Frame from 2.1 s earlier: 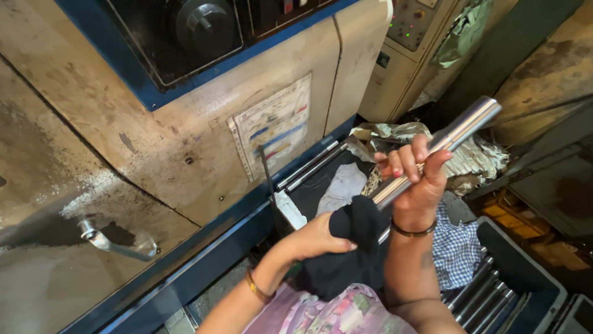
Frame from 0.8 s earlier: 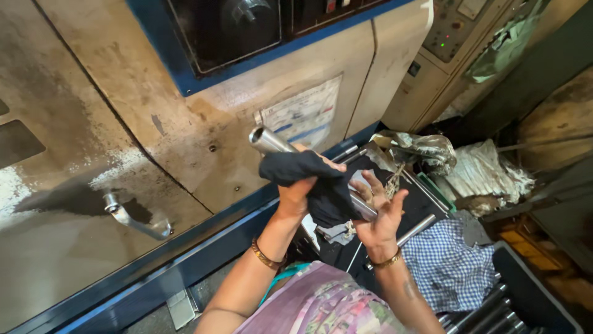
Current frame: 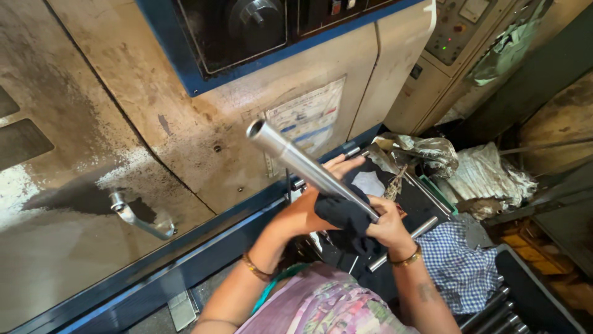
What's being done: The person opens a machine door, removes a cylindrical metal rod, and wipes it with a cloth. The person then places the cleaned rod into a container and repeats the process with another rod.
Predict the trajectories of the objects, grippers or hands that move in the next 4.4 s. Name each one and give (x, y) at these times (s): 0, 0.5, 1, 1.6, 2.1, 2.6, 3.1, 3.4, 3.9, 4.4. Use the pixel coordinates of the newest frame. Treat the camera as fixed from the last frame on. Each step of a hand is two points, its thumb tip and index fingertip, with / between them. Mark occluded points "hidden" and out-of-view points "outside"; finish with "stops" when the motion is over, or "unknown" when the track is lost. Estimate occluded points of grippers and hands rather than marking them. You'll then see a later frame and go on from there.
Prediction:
shiny hollow steel rod: (320, 174) (306, 190) (309, 189) (291, 211) (296, 202) (312, 206) (340, 212) (330, 208) (278, 190) (135, 219)
black wiping cloth: (345, 215) (356, 231) (333, 211) (334, 240) (332, 226) (335, 195) stops
thin cleaning rod wrapped in patterned rag: (392, 190) (392, 190) (392, 190) (392, 190) (392, 190) (392, 190) (392, 197) (394, 197) (388, 188) (326, 210)
left hand: (356, 228)/(360, 166) (264, 154)/(267, 169) (328, 177)/(318, 192) (298, 217)/(281, 221) (333, 197)/(320, 209) (340, 199)/(328, 212) (365, 215)/(350, 222) (357, 211)/(342, 219) (312, 177)/(304, 191) (115, 197)/(135, 217)
right hand: (357, 229)/(349, 203) (370, 228)/(361, 205) (315, 207)/(323, 184) (329, 244)/(326, 230) (325, 228)/(327, 222) (339, 203)/(354, 170) (372, 207)/(385, 208) (380, 201)/(384, 206) (387, 201)/(384, 191) (352, 215)/(343, 204)

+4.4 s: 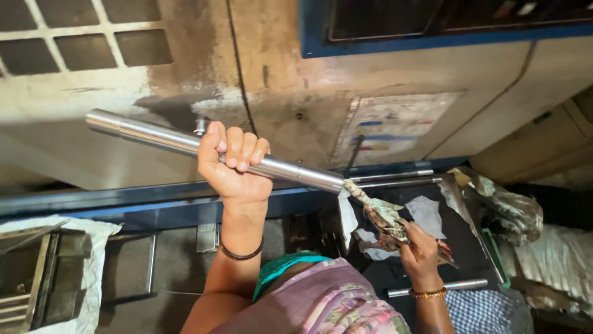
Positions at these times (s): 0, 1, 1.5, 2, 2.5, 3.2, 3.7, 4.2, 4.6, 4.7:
shiny hollow steel rod: (218, 151) (103, 184) outside (131, 280) (214, 277) (198, 248) (260, 276) (263, 240) (330, 235) (336, 236)
thin cleaning rod wrapped in patterned rag: (389, 223) (293, 250) (249, 266) (232, 286) (115, 308) (101, 199) (217, 317) outside (523, 263) (497, 254)
left hand: (210, 125)/(218, 150) (124, 174)/(133, 193) outside (106, 254)/(116, 275) (208, 252)/(210, 269) (221, 267)/(217, 280) (249, 288)/(245, 280) (264, 247)/(262, 230) (329, 239)/(324, 233) (335, 237)/(332, 232)
right hand: (402, 237)/(398, 222) (353, 259)/(352, 246) (372, 272)/(362, 259) (365, 234)/(342, 226) outside/(235, 286) (160, 286)/(157, 243) (294, 283)/(279, 268) outside (540, 255)/(523, 256) (509, 237)/(497, 241)

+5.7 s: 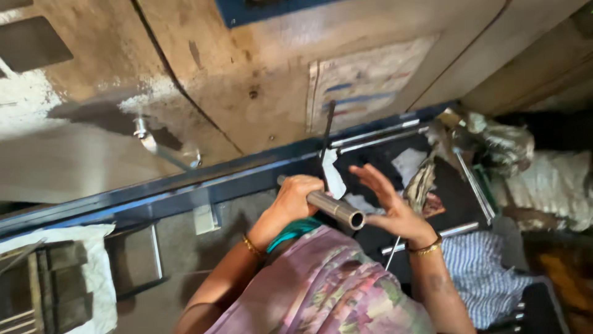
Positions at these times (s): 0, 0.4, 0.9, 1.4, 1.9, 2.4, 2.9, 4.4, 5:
shiny hollow steel rod: (322, 201) (289, 207) (329, 193) (329, 203) (298, 217) (312, 205) (304, 217) (209, 330) (306, 265)
left hand: (327, 197)/(318, 194) (300, 196)/(283, 199) (279, 213)/(275, 201) (328, 243)/(320, 216) (321, 269)/(323, 239) (308, 276)/(320, 248) (294, 276)/(299, 251) outside (307, 269)/(305, 251)
right hand: (366, 217)/(368, 170) (329, 246)/(327, 227) (384, 187)/(384, 171) (345, 167)/(329, 173) (270, 174)/(260, 187) (310, 143)/(299, 151) (315, 169)/(304, 179) (215, 302)/(214, 290) (295, 274)/(301, 258)

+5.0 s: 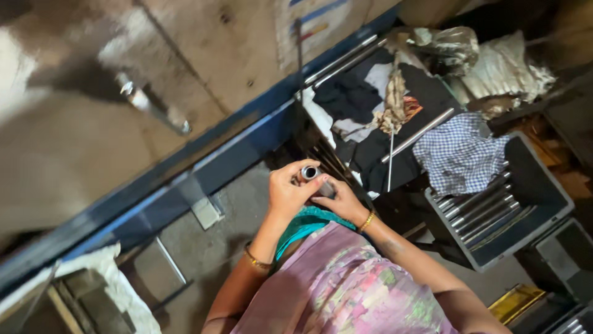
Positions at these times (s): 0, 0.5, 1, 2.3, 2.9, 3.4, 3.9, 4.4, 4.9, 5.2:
shiny hollow steel rod: (320, 183) (381, 171) (404, 191) (420, 189) (419, 195) (408, 184) (406, 177) (396, 164) (389, 168) (385, 171)
black wiping cloth: (347, 99) (347, 99) (356, 94) (361, 88) stops
small C-shaped metal gauge: hidden hidden hidden hidden hidden (380, 154) (368, 154) (369, 142) (375, 144) (376, 145)
left hand: (324, 177)/(316, 164) (355, 149)/(359, 128) (356, 103)/(356, 100) (368, 151)/(387, 137) (352, 138)/(350, 129) (380, 149)/(382, 147) (374, 162)/(367, 158) (377, 122)/(380, 135) (390, 123)/(391, 137) (392, 125)/(387, 141)
right hand: (312, 200)/(312, 185) (368, 181)/(373, 181) (391, 200)/(398, 197) (403, 194)/(410, 199) (402, 199)/(410, 201) (395, 192)/(402, 194) (393, 188)/(400, 190) (388, 182)/(396, 186) (386, 182)/(401, 186) (381, 188)/(391, 185)

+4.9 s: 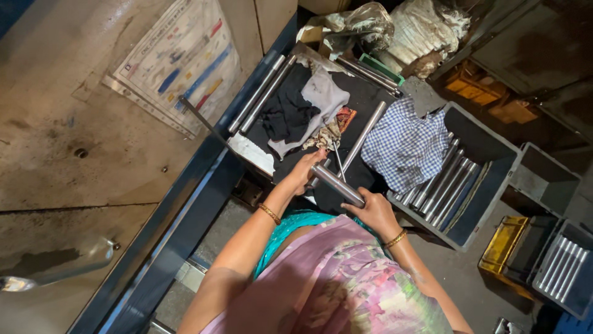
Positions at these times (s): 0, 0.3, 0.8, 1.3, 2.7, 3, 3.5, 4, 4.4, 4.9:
shiny hollow steel rod: (341, 188) (339, 192) (341, 191) (362, 189) (287, 185) (251, 230) outside outside outside outside
left hand: (325, 145)/(332, 156) (328, 147)/(329, 163) (334, 147)/(334, 164) (323, 144)/(330, 157) (259, 143)/(251, 144) (187, 218)/(194, 212) outside outside outside outside
right hand: (343, 206)/(359, 202) (341, 212)/(350, 203) (344, 212)/(348, 204) (361, 198)/(370, 195) (293, 210)/(301, 202) (268, 241)/(269, 227) (250, 327)/(251, 301) outside outside outside

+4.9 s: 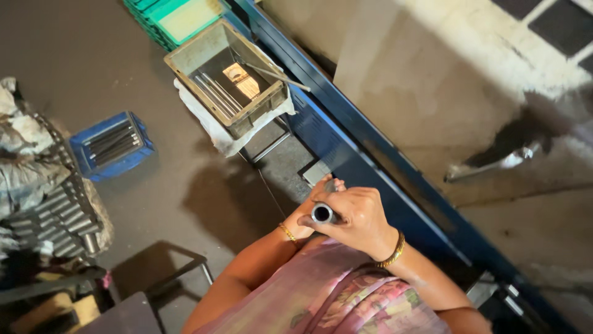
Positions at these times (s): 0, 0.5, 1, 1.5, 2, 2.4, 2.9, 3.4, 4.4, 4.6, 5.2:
shiny hollow steel rod: (326, 201) (309, 166) (257, 108) (230, 82) (228, 89) (229, 91) (230, 90) (230, 90) (230, 90) (230, 90) hidden
left hand: (325, 174)/(329, 185) (280, 138)/(287, 146) (265, 94)/(266, 100) (237, 67)/(243, 76) (238, 84)/(237, 84) (240, 99)/(239, 94) (242, 106)/(236, 90) (249, 102)/(243, 84) (363, 142)/(376, 129) (422, 150)/(444, 141) (528, 168)/(581, 168)
right hand: (303, 221)/(317, 201) (331, 180)/(332, 166) (276, 122)/(273, 110) (229, 82)/(229, 72) (242, 103)/(236, 86) (243, 105)/(240, 92) (234, 97)/(230, 91) (243, 97)/(239, 88) (359, 146)/(367, 128) (418, 153)/(435, 134) outside

